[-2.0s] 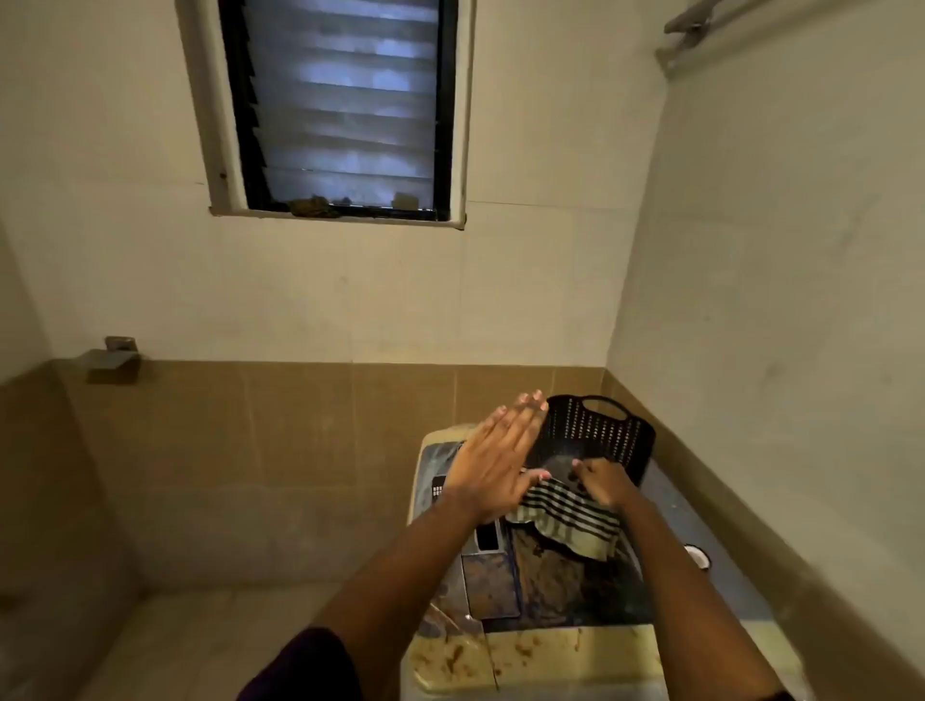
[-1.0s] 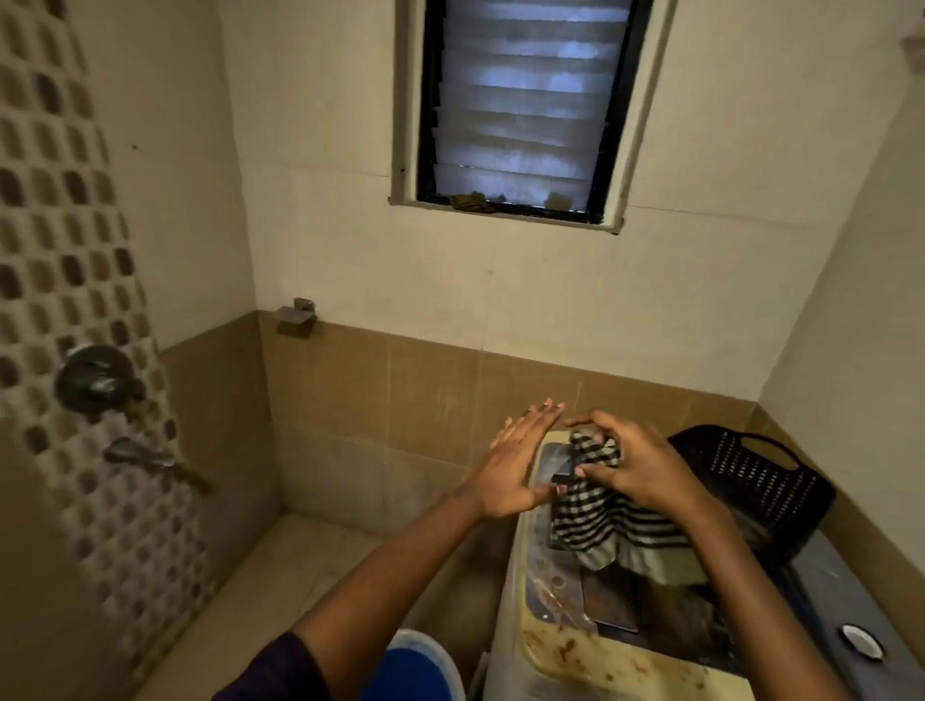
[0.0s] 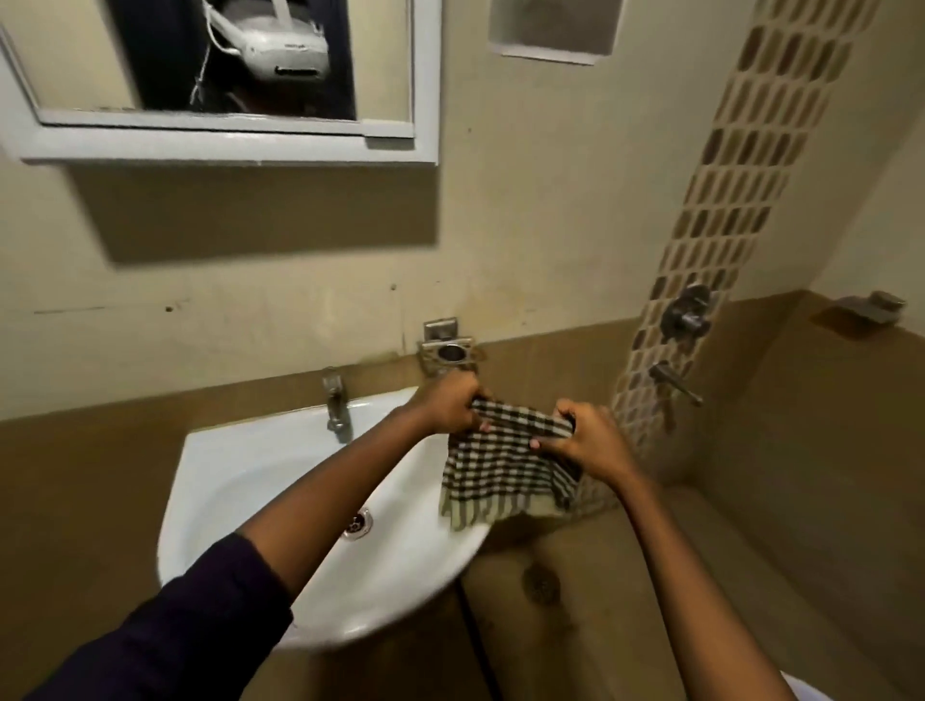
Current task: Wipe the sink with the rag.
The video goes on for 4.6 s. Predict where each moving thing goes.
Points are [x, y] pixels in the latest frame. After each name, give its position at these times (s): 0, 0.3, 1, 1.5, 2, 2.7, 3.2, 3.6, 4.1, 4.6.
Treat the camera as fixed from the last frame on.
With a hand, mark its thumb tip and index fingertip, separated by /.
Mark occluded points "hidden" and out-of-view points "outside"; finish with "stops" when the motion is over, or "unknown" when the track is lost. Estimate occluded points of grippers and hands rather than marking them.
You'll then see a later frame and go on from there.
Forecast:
black and cream checkered rag: [506, 463] [471, 441] [462, 479] [417, 412] [380, 437] [229, 470] [186, 543] [253, 617] [347, 598] [360, 601]
left hand: [486, 425]/[480, 417] [432, 453]/[445, 451] [380, 508]/[392, 506] [258, 466]/[268, 454] [239, 471]/[246, 459] [180, 476]/[182, 468] [158, 471]/[151, 470] [200, 506]/[183, 483] [183, 533]/[199, 476] [202, 524]/[214, 483]
right hand: [533, 446]/[560, 437] [487, 482]/[492, 463] [460, 494]/[479, 477] [397, 400]/[426, 385] [378, 443]/[365, 425] [202, 469]/[189, 451] [148, 549]/[147, 518] [209, 620]/[239, 587] [306, 594]/[330, 610] [325, 610]/[345, 604]

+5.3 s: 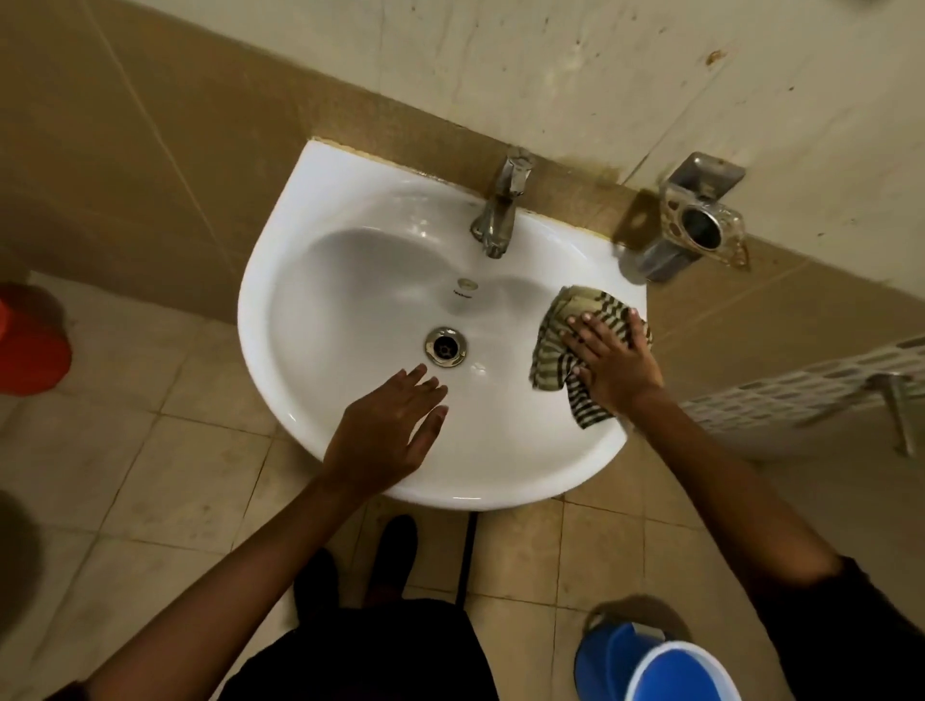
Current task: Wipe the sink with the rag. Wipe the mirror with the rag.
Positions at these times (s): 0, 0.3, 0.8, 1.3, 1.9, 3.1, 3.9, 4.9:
black and cream checkered rag: [585, 351] [555, 415] [542, 336] [519, 345] [375, 310] [371, 383] [592, 363] [513, 344]
left hand: [440, 410]/[442, 395] [440, 408]/[438, 389] [354, 333]/[327, 288] [320, 310]/[285, 267] [323, 296]/[284, 264] [327, 297]/[282, 257] [334, 300]/[291, 263] [564, 316]/[563, 283]
right hand: [580, 367]/[574, 344] [526, 426]/[516, 404] [559, 364]/[533, 335] [515, 394]/[493, 347] [349, 302]/[371, 274] [351, 390]/[334, 382] [562, 410]/[554, 395] [505, 377]/[555, 231]

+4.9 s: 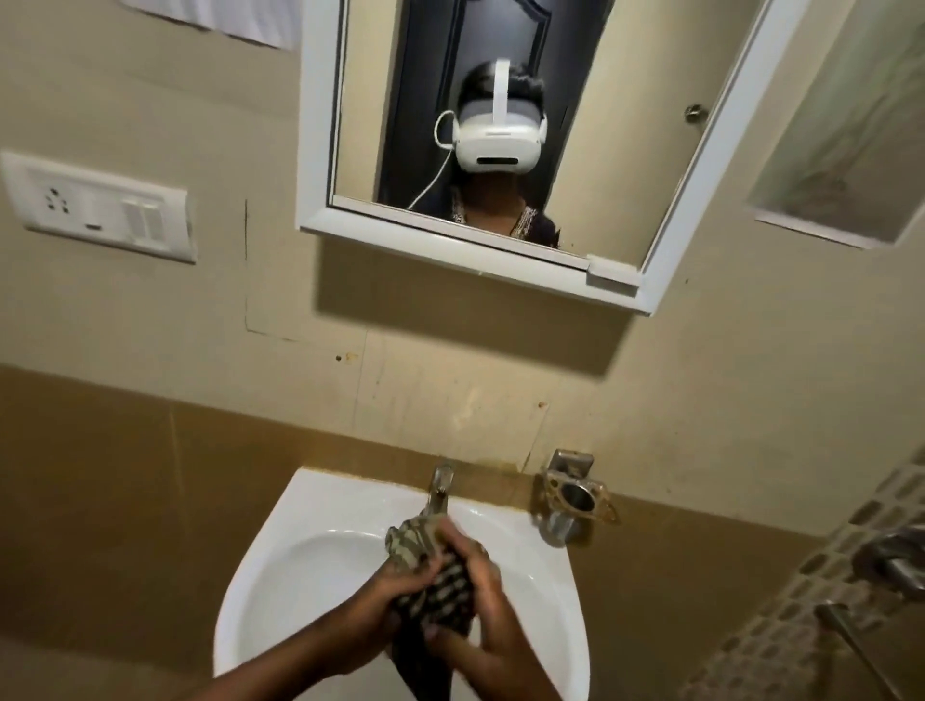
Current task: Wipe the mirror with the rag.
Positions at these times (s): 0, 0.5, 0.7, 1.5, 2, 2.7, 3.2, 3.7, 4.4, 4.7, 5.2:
black and cream checkered rag: [431, 595] [448, 604] [470, 579] [492, 578] [616, 170] outside outside outside outside outside outside
left hand: [454, 569]/[468, 551] [462, 536]/[465, 569] [425, 579]/[442, 524] [480, 506]/[471, 498] outside outside outside outside outside outside outside
right hand: [424, 617]/[442, 521] [489, 576]/[492, 528] [498, 581]/[504, 532] [543, 546]/[509, 520] [625, 165]/[619, 149] outside outside outside outside outside outside

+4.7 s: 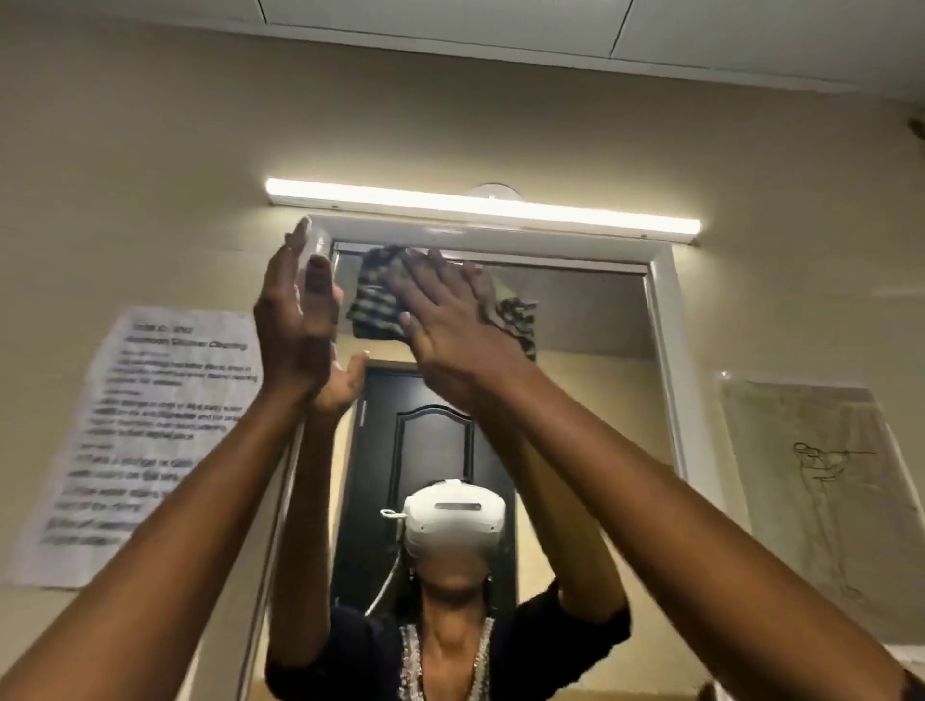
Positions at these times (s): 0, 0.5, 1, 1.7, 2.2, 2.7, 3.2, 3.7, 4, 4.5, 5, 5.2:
black and cream checkered rag: [434, 304] [365, 283] [414, 347] [585, 309] [434, 584] [643, 501] [664, 615] outside outside [290, 535] outside outside
left hand: [316, 254]/[305, 221] [274, 243]/[256, 214] [215, 271]/[255, 243] [356, 394]/[333, 320] [357, 393]/[339, 333] [384, 425]/[370, 357] [377, 412]/[366, 358] [350, 391]/[358, 358] [344, 383]/[355, 355] [315, 344]/[357, 365] [359, 565]/[356, 478] [371, 583]/[359, 493]
right hand: [402, 312]/[388, 263] [298, 288]/[282, 248] [376, 361]/[344, 315] [547, 304]/[547, 259] [407, 622]/[363, 562] [645, 536]/[635, 466] [604, 595]/[610, 511] outside/[274, 672] [590, 668]/[666, 621] [209, 570]/[226, 524] outside outside

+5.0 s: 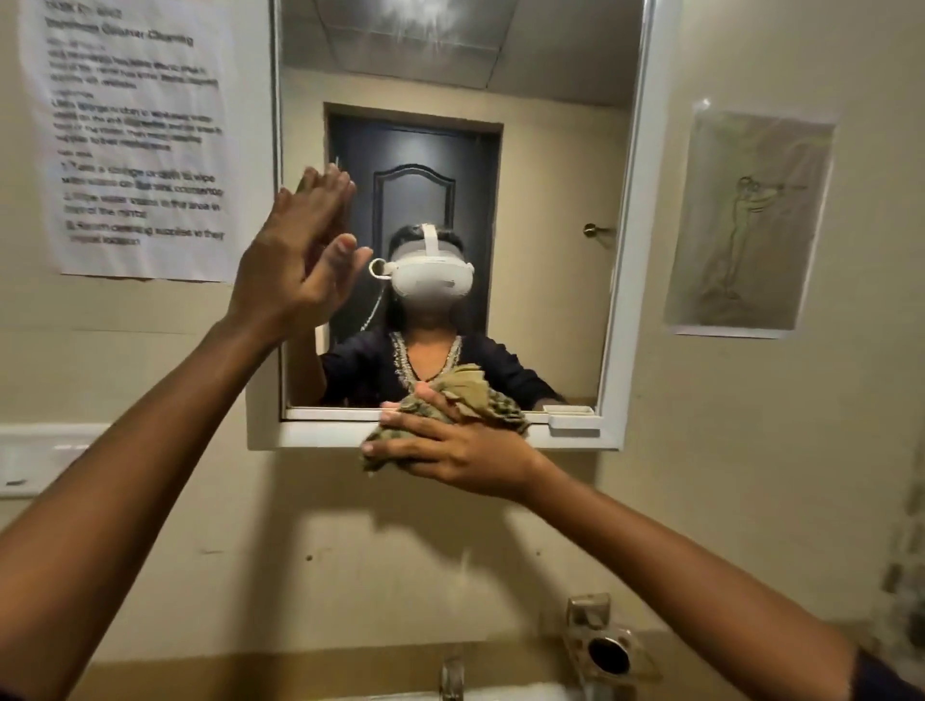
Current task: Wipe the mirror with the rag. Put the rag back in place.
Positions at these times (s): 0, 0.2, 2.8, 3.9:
black and cream checkered rag: [448, 412] [556, 415] outside hidden
left hand: [353, 235]/[340, 172] [364, 256]/[345, 187] outside unknown
right hand: [423, 449]/[393, 449] [523, 456]/[495, 449] outside unknown

